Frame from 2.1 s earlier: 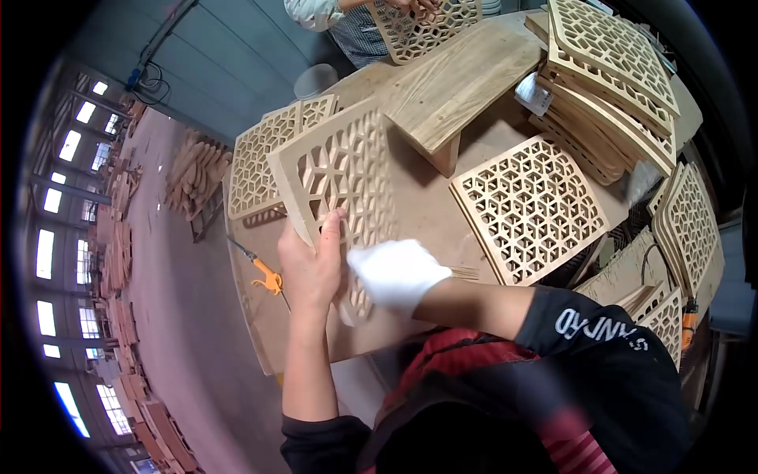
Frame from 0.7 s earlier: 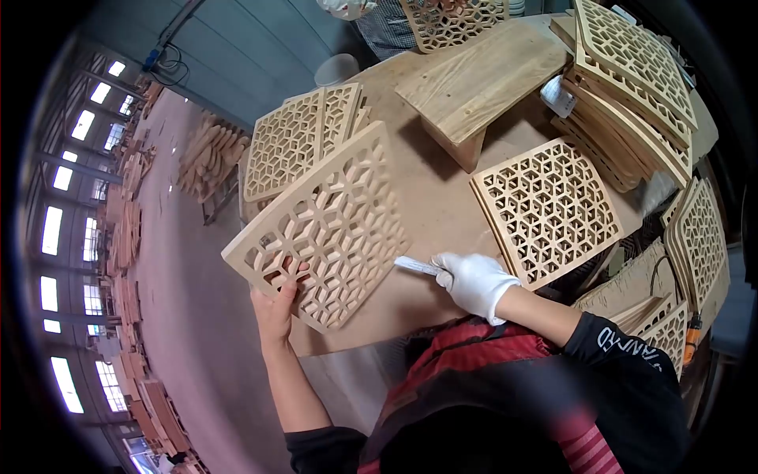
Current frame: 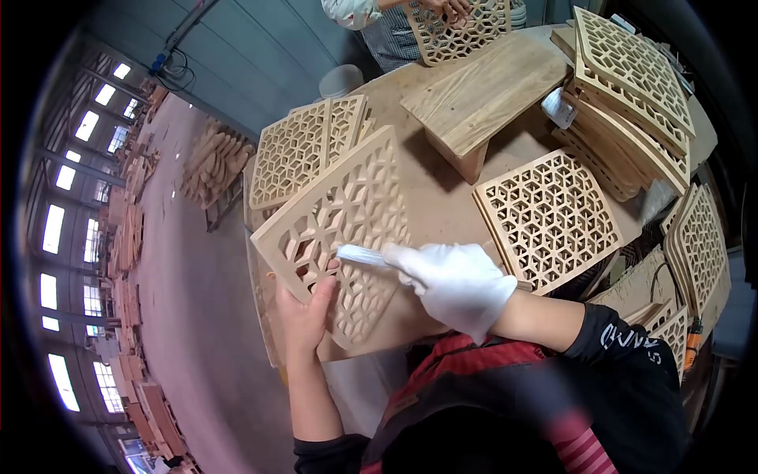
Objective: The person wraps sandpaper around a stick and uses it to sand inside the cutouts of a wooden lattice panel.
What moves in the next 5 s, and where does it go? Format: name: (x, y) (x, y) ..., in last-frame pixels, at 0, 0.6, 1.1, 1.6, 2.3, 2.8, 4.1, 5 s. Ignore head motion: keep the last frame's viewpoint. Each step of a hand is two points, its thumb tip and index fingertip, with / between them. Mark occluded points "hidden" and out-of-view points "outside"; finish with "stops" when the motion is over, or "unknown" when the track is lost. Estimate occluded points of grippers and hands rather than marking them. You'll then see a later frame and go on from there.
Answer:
wooden lattice panel: (349, 228) (365, 220) (360, 228) (355, 229) (368, 221) (360, 226) (337, 249) (321, 281)
sandpaper-wrapped stick: (385, 261) (362, 244) (377, 247) (356, 254) (358, 244) (369, 253) (424, 277) (391, 306)
left hand: (331, 276)/(309, 252) (360, 258)/(342, 234) (360, 261)/(339, 237) (356, 270)/(334, 244) (361, 267)/(341, 242) (358, 268)/(339, 244) (308, 299)/(287, 272) (265, 322)/(255, 294)
right hand: (417, 278)/(403, 266) (379, 268)/(370, 251) (395, 263)/(396, 252) (375, 267)/(371, 258) (378, 268)/(379, 260) (394, 279)/(384, 256) (434, 277)/(428, 272) (405, 315)/(398, 295)

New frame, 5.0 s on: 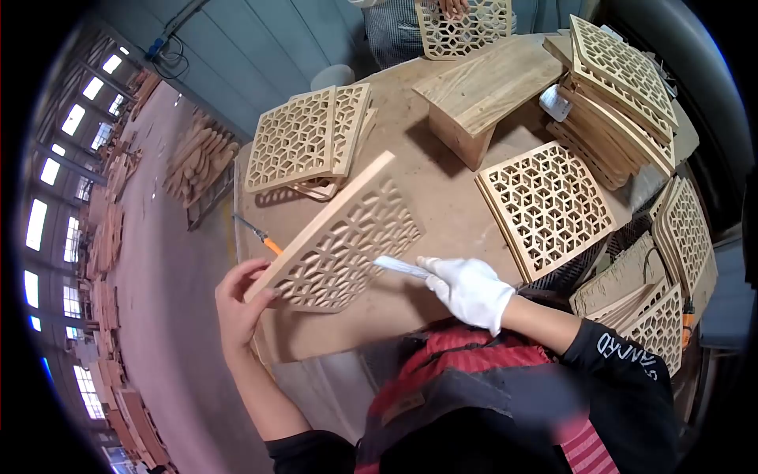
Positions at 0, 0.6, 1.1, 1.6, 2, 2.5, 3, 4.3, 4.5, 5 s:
wooden lattice panel: (341, 245) (335, 242) (333, 231) (330, 225) (332, 223) (330, 223) (331, 222) (311, 223) stops
sandpaper-wrapped stick: (417, 271) (361, 262) (353, 253) (344, 242) (336, 241) (336, 243) (373, 254) (335, 216) (320, 217) (336, 224)
left hand: (276, 292)/(264, 261) (306, 259)/(292, 253) (310, 251)/(290, 253) (311, 246)/(292, 248) (313, 248)/(295, 246) (308, 245)/(290, 246) (306, 243)/(288, 244) (297, 206)/(280, 208) (305, 208)/(287, 208) (308, 209)/(288, 210)
right hand: (433, 280)/(422, 261) (378, 279)/(372, 268) (351, 254)/(370, 269) (354, 249)/(357, 251) (348, 249)/(349, 250) (356, 256)/(353, 256) (380, 256)/(394, 263) (351, 224)/(355, 222) (325, 218)/(335, 224) (338, 225)/(341, 230)

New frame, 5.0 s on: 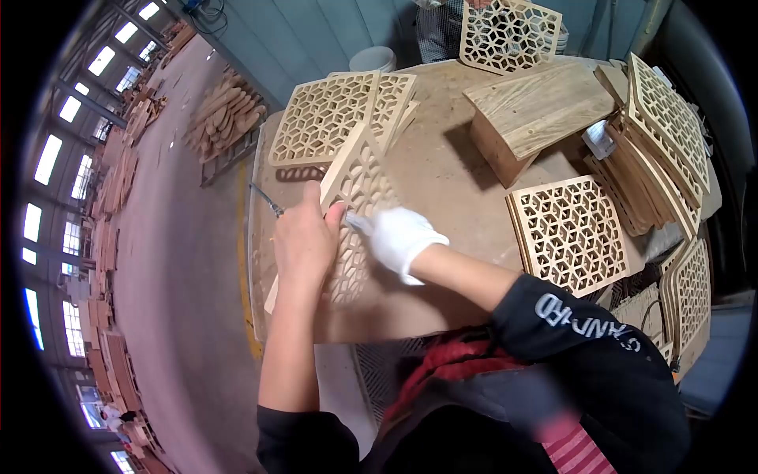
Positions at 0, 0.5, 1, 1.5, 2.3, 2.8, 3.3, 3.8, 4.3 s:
wooden lattice panel: (339, 225) (342, 226) (368, 234) (376, 235) (369, 230) (374, 224) (379, 223) (372, 225) (380, 225)
sandpaper-wrapped stick: (365, 225) (368, 226) (397, 245) (450, 230) (401, 194) (411, 208) (455, 209) (440, 206) (446, 206)
left hand: (339, 208)/(317, 204) (344, 209)/(322, 202) (369, 222)/(348, 212) (397, 206)/(374, 179) (400, 190)/(377, 179) (400, 186)/(379, 169) (395, 182)/(373, 170) (398, 187)/(377, 169) (407, 193)/(384, 182)
right hand: (368, 228)/(368, 231) (379, 230)/(380, 233) (399, 253)/(408, 256) (454, 232)/(460, 245) (409, 207)/(411, 211) (420, 217)/(420, 221) (451, 206)/(460, 226) (435, 201)/(434, 219) (439, 204)/(437, 215)

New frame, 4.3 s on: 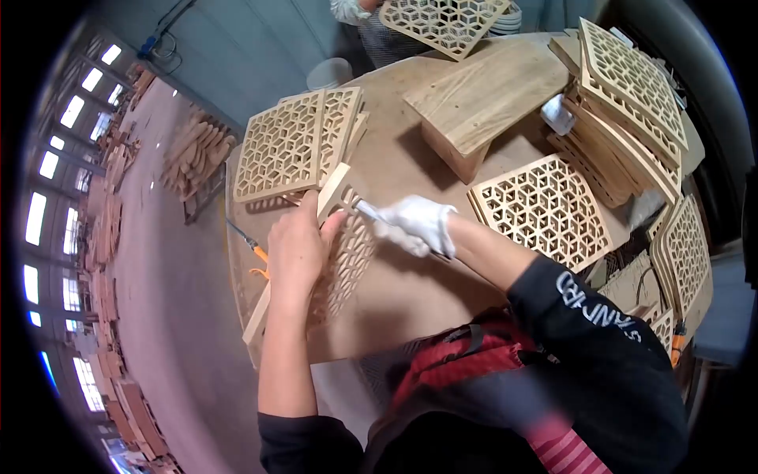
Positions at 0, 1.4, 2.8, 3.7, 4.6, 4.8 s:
wooden lattice panel: (322, 255) (334, 273) (381, 294) (348, 245) (356, 253) (354, 256)
sandpaper-wrapped stick: (388, 223) (431, 251) (464, 238) (419, 201) (392, 253) (357, 237)
left hand: (342, 220)/(320, 212) (253, 311)/(275, 313) (298, 335)/(322, 339) (313, 253)/(297, 248) (353, 263)/(321, 259) (348, 262)/(323, 262)
right hand: (382, 221)/(380, 234) (434, 250)/(422, 265) (461, 231)/(455, 239) (413, 189)/(413, 203) (381, 251)/(400, 266) (356, 244)/(364, 249)

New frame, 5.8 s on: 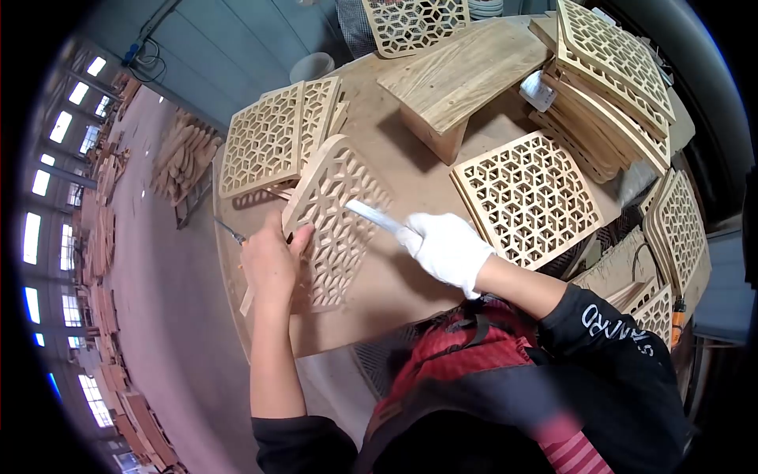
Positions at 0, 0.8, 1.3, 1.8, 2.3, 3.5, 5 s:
wooden lattice panel: (328, 228) (312, 227) (312, 229) (323, 236) (323, 239) (311, 243) (306, 235)
sandpaper-wrapped stick: (397, 228) (401, 215) (401, 248) (342, 280) (343, 283) (295, 275) (276, 258)
left hand: (308, 229)/(283, 231) (276, 279)/(263, 257) (263, 291)/(252, 279) (283, 289)/(265, 280) (293, 280)/(272, 286) (289, 286)/(269, 272) (287, 282)/(268, 271)
right hand: (401, 232)/(414, 241) (408, 219)/(422, 224) (407, 254)/(416, 258) (354, 291)/(347, 272) (356, 297)/(347, 274) (309, 293)/(318, 287) (301, 284)/(304, 275)

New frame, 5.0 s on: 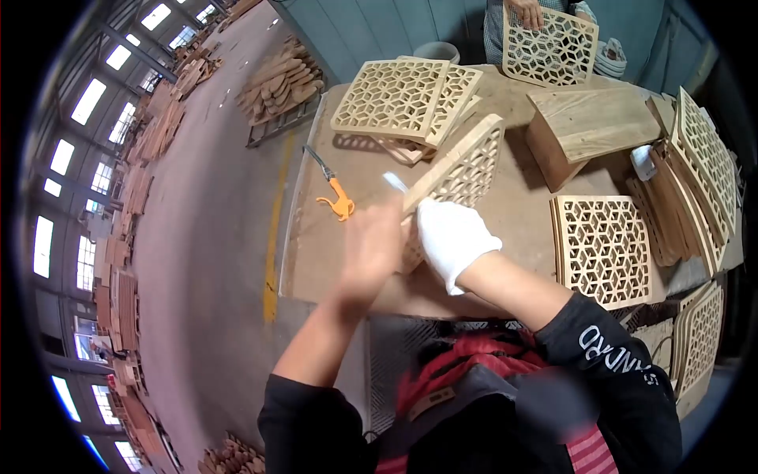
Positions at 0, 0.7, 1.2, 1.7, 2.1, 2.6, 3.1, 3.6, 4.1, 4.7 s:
wooden lattice panel: (448, 190) (447, 187) (462, 186) (449, 194) (441, 182) (450, 187) (482, 188) (498, 188) (503, 186) (458, 182)
sandpaper-wrapped stick: (412, 197) (484, 254) (513, 258) (528, 256) (518, 252) (507, 239) (537, 185) (515, 162) (527, 159) (554, 216)
left hand: (406, 225)/(392, 206) (407, 214)/(387, 197) (453, 170)/(443, 147) (408, 168)/(404, 164) (391, 189)/(383, 181) (405, 188)/(385, 161) (460, 174)/(440, 143) (491, 173)/(475, 148) (504, 172)/(488, 148) (419, 170)/(400, 142)
right hand: (427, 230)/(431, 224) (496, 279)/(496, 273) (517, 268)/(520, 275) (533, 264)/(532, 271) (528, 264)/(524, 269) (514, 257)/(512, 259) (556, 213)/(549, 217) (527, 193)/(518, 179) (533, 189)/(529, 181) (561, 225)/(562, 238)

